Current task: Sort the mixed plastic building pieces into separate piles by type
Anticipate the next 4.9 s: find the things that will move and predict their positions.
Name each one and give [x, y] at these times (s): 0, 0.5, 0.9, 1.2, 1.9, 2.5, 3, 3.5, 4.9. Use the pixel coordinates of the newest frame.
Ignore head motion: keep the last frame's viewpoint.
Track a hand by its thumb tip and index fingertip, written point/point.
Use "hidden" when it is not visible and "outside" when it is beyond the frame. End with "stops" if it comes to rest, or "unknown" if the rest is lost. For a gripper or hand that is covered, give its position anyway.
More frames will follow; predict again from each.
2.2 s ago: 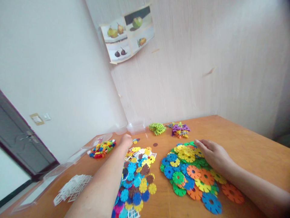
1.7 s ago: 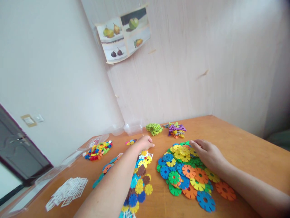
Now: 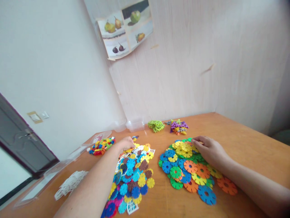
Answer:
yellow flower disc: [135, 146] [154, 143] [179, 160] [179, 160] [179, 160] [179, 160] [179, 160] [179, 160] hidden
white lattice piece: hidden hidden hidden hidden [147, 145] [116, 146] [85, 171] [71, 182] hidden
left hand: [135, 148]/[134, 145] [153, 141]/[152, 139] [171, 149]/[170, 145] [149, 143]/[149, 140] [145, 144]/[146, 146] [116, 144]/[118, 145] [84, 169]/[86, 169] [87, 179]/[93, 171] [101, 172]/[106, 168]
right hand: [193, 142]/[192, 144] [193, 141]/[191, 144] [193, 141]/[191, 144] [193, 141]/[191, 144] [193, 142]/[191, 144] [194, 140]/[194, 141] [199, 139]/[200, 138] [205, 139]/[205, 135] [128, 179]/[127, 173]

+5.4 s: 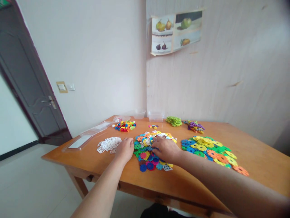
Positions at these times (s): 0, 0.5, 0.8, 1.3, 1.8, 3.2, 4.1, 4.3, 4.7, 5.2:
blue flower disc: [154, 148] [178, 131] [198, 138] hidden hidden hidden hidden hidden hidden hidden
right hand: [154, 150]/[154, 150] [181, 131]/[182, 135] [200, 135]/[204, 139] [194, 137]/[195, 139] [163, 144]/[159, 143] [203, 139]/[204, 142] [181, 145]/[180, 147] [173, 146]/[172, 149] [153, 149]/[152, 149] [135, 157]/[136, 153]

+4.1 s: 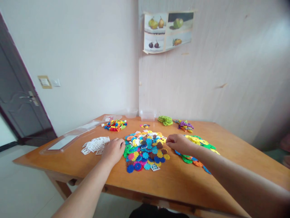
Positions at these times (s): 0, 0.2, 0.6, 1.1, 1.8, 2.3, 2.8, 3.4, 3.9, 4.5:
green flower disc: hidden hidden [126, 152] [123, 153] [152, 135] [185, 136] [189, 142] hidden hidden hidden
left hand: [124, 143]/[124, 146] [125, 142]/[123, 146] [119, 143]/[122, 140] [117, 141]/[120, 139] [118, 141]/[121, 139] [120, 142]/[121, 139] stops
right hand: [170, 145]/[169, 146] [163, 146]/[161, 148] [142, 149]/[141, 149] [123, 158]/[124, 153] [153, 134]/[153, 138] [187, 135]/[188, 138] [193, 140]/[193, 142] [170, 143]/[168, 144] [160, 147]/[161, 146] [161, 148]/[161, 145]

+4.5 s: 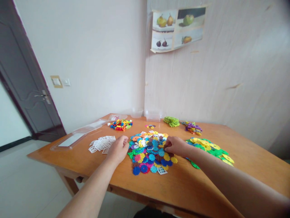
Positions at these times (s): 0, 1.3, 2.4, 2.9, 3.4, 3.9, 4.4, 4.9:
small brown disc: [165, 150] [157, 127] [155, 126] [155, 126] hidden hidden hidden hidden
small pale flower disc: hidden hidden hidden [160, 133] [157, 126] [153, 127] stops
right hand: [168, 150]/[168, 147] [153, 125]/[154, 124] [167, 141]/[166, 139] [161, 133]/[161, 133] [157, 126]/[158, 127] unknown

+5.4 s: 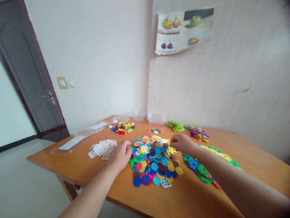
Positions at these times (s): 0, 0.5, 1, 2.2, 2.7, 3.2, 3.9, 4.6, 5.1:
small building block: [169, 144] [169, 149] [167, 152] hidden hidden hidden hidden hidden hidden
left hand: [129, 149]/[131, 147] [134, 150]/[136, 148] [169, 155]/[170, 154] unknown
right hand: [171, 146]/[172, 146] [171, 153]/[171, 152] [170, 158]/[168, 157] [171, 162]/[166, 158] [173, 157]/[169, 156] [172, 160]/[169, 158] [178, 149]/[175, 147] [178, 147]/[174, 146] [168, 146]/[165, 147]

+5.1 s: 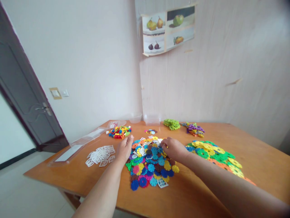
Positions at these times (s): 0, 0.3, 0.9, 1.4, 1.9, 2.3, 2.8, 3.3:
small yellow building block: hidden [158, 145] [153, 143] [154, 147] [117, 129] [116, 129] hidden hidden
left hand: [132, 137]/[134, 139] [135, 138]/[135, 141] [149, 149]/[151, 144] [153, 150]/[155, 149] [119, 131]/[118, 131] [116, 131]/[115, 132] [117, 132]/[117, 133] [115, 131]/[116, 131]
right hand: [164, 146]/[162, 147] [162, 146]/[161, 148] [156, 144]/[158, 149] [156, 145]/[158, 151] [158, 149]/[157, 153] [157, 154]/[155, 155] stops

